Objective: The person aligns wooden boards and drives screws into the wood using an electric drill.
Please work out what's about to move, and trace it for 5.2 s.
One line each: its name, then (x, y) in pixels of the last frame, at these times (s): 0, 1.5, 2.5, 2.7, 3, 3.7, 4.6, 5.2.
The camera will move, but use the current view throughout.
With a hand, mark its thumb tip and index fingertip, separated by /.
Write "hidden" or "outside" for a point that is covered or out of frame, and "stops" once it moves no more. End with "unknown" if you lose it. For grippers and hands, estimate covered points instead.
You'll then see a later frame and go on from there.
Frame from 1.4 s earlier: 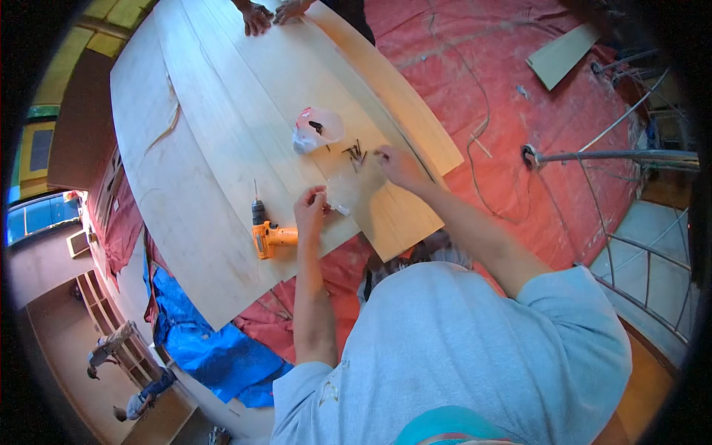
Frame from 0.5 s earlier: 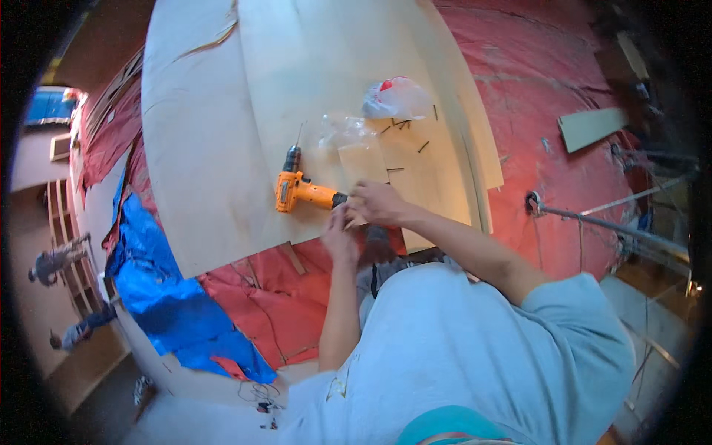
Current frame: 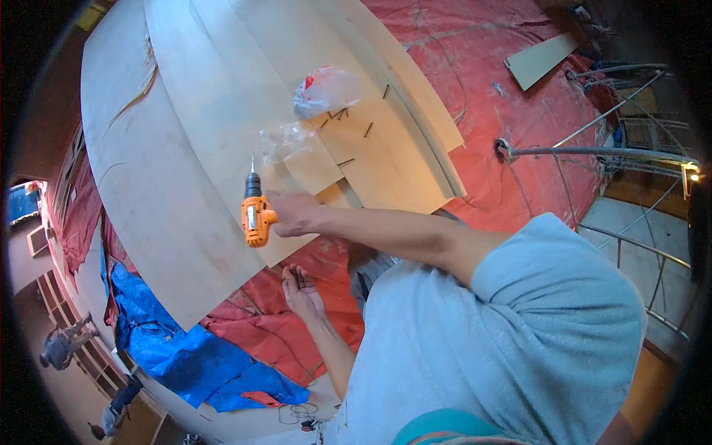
orange cordless drill: (257, 216) (534, 158) (536, 115) (535, 84) (502, 30) outside outside outside
black screw: hidden (472, 167) (478, 122) (469, 81) (429, 26) hidden (366, 0) outside
left hand: (286, 276)/(287, 268) (469, 166)/(471, 164) (488, 121)/(484, 116) (494, 84)/(485, 80) (460, 37)/(454, 37) unknown
right hand: (282, 224)/(276, 203) (525, 177)/(518, 175) (528, 134)/(520, 134) (528, 103)/(518, 103) (498, 48)/(489, 50) outside outside/(422, 1) outside

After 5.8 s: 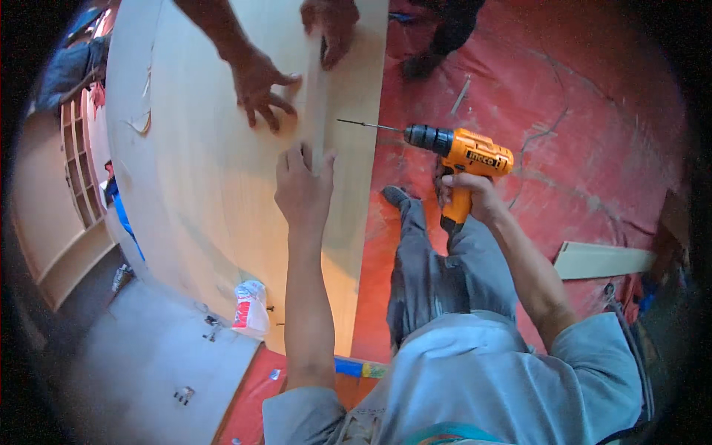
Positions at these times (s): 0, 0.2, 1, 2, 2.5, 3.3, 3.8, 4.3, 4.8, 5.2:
orange cordless drill: (472, 156) (468, 155) (457, 164) stops
black screw: (348, 121) (345, 123) (343, 128) (342, 132) (347, 134) (342, 135) stops
left hand: (332, 156)/(303, 147) (329, 136)/(303, 139) (318, 143)/(300, 144) (322, 144)/(303, 149) (318, 147)/(299, 146) (323, 142)/(304, 141) (325, 142)/(309, 141) (331, 143)/(316, 141) stops
right hand: (449, 179)/(441, 172) (446, 177)/(439, 171) (435, 187)/(428, 178) (436, 191)/(429, 178) (441, 189)/(433, 172) (434, 193)/(428, 187) (435, 189)/(431, 185) stops

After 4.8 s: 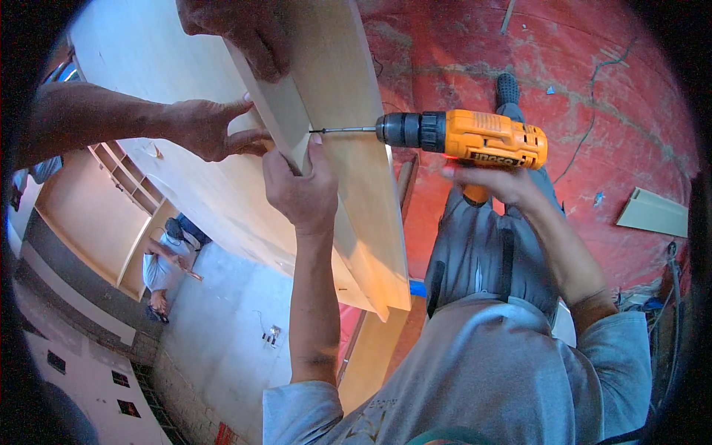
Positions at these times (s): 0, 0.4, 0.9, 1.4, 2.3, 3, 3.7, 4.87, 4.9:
orange cordless drill: (483, 140) (480, 140) (480, 149) (480, 153) (470, 161) (461, 161) (446, 106) (479, 220) (485, 221)
left hand: (316, 140)/(296, 144) (313, 141)/(293, 146) (316, 147)/(295, 153) (311, 146)/(292, 146) (318, 146)/(298, 143) (318, 144)/(300, 143) (311, 112)/(284, 112) (344, 249)/(343, 247) (337, 247)/(336, 244)
right hand: (443, 174)/(448, 163) (438, 176)/(442, 164) (438, 186)/(443, 181) (432, 186)/(444, 185) (428, 194)/(419, 174) (431, 195)/(421, 167) (417, 142)/(416, 118) (451, 242)/(454, 220) (451, 241)/(454, 218)

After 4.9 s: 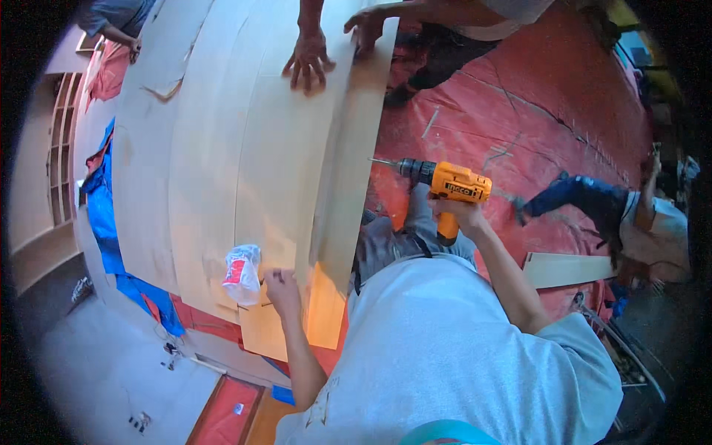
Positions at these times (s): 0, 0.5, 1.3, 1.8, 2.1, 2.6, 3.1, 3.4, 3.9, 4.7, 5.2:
orange cordless drill: (454, 185) (459, 178) (460, 174) (451, 196) (448, 209) (442, 211) (423, 220) (416, 214) (403, 201) (375, 198) (383, 192)
black screw: hidden (371, 165) (376, 179) (352, 214) (338, 227) (325, 231) (314, 244) (297, 248) (285, 266) (280, 312) (280, 312)
left hand: (285, 274)/(282, 274) (355, 159)/(350, 153) (361, 178)/(356, 176) (349, 207)/(344, 206) (342, 218)/(338, 215) (332, 222)/(332, 217) (324, 233)/(322, 228) (310, 235)/(311, 228) (300, 248)/(304, 244) (254, 269)/(251, 265) (267, 302)/(263, 300)
right hand: (433, 204)/(432, 194) (442, 199)/(440, 191) (447, 201)/(443, 186) (437, 225)/(433, 210) (428, 237)/(426, 219) (424, 240)/(421, 223) (408, 248)/(406, 232) (398, 250)/(394, 231) (401, 236)/(395, 220) (376, 232)/(369, 220) (385, 225)/(378, 214)

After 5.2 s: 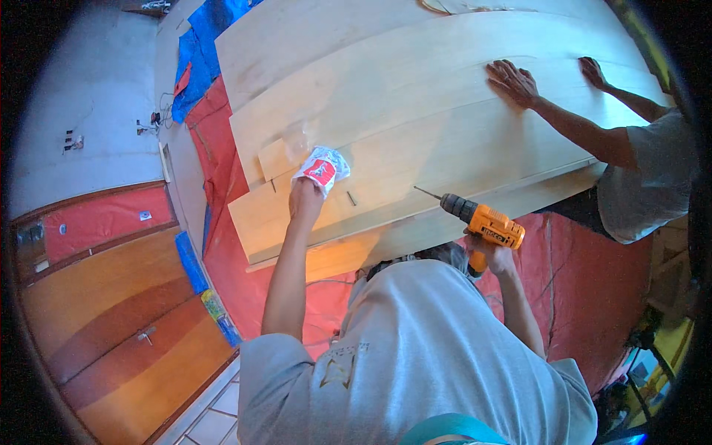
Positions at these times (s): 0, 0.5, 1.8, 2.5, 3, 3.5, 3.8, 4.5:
orange cordless drill: (489, 225) (494, 223) (499, 196) (491, 194) (501, 177) (512, 98) (514, 96) (507, 91)
black screw: hidden (315, 191) (427, 159) (438, 157) (452, 150) (466, 129) (474, 118) (472, 119)
left hand: (322, 182)/(319, 176) (308, 196)/(315, 191) (423, 150)/(427, 140) (433, 148)/(435, 138) (447, 140)/(453, 134) (471, 106)/(480, 106) (466, 111)/(471, 112) (474, 119)/(476, 116)
right hand: (468, 241)/(470, 231) (467, 238)/(471, 227) (480, 208)/(482, 195) (480, 205)/(484, 194) (490, 187)/(495, 177) (512, 118)/(514, 103) (513, 116)/(514, 103) (511, 116)/(509, 95)

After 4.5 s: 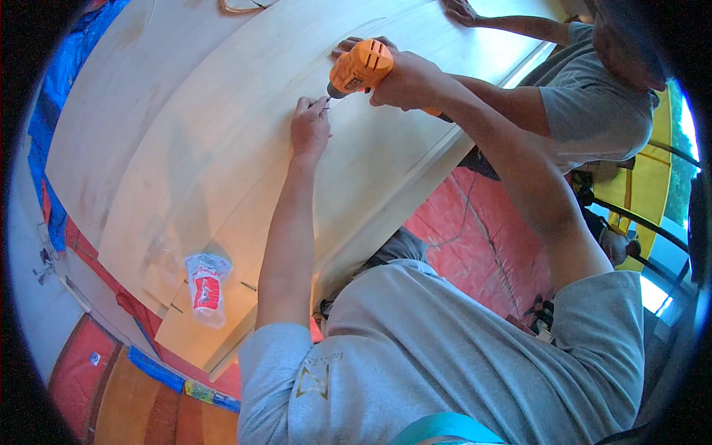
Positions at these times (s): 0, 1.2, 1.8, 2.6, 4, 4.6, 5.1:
orange cordless drill: (362, 69) (350, 77) (341, 80) (434, 142) (482, 181) (526, 55) (524, 8)
black screw: (325, 105) (314, 119) (319, 114) (325, 107) (325, 107) hidden hidden
black screw: hidden hidden (295, 134) (352, 128) (408, 137) (473, 42) (480, 9)
left hand: (327, 107)/(328, 101) (312, 118)/(309, 105) (306, 132)/(309, 136) (344, 122)/(349, 122) (399, 130)/(407, 130) (468, 36)/(474, 39) (474, 8)/(480, 7)
right hand: (377, 100)/(364, 71) (368, 88)/(338, 56) (361, 89)/(338, 61) (422, 168)/(422, 144) (467, 197)/(469, 180) (520, 63)/(519, 53) (519, 16)/(520, 15)

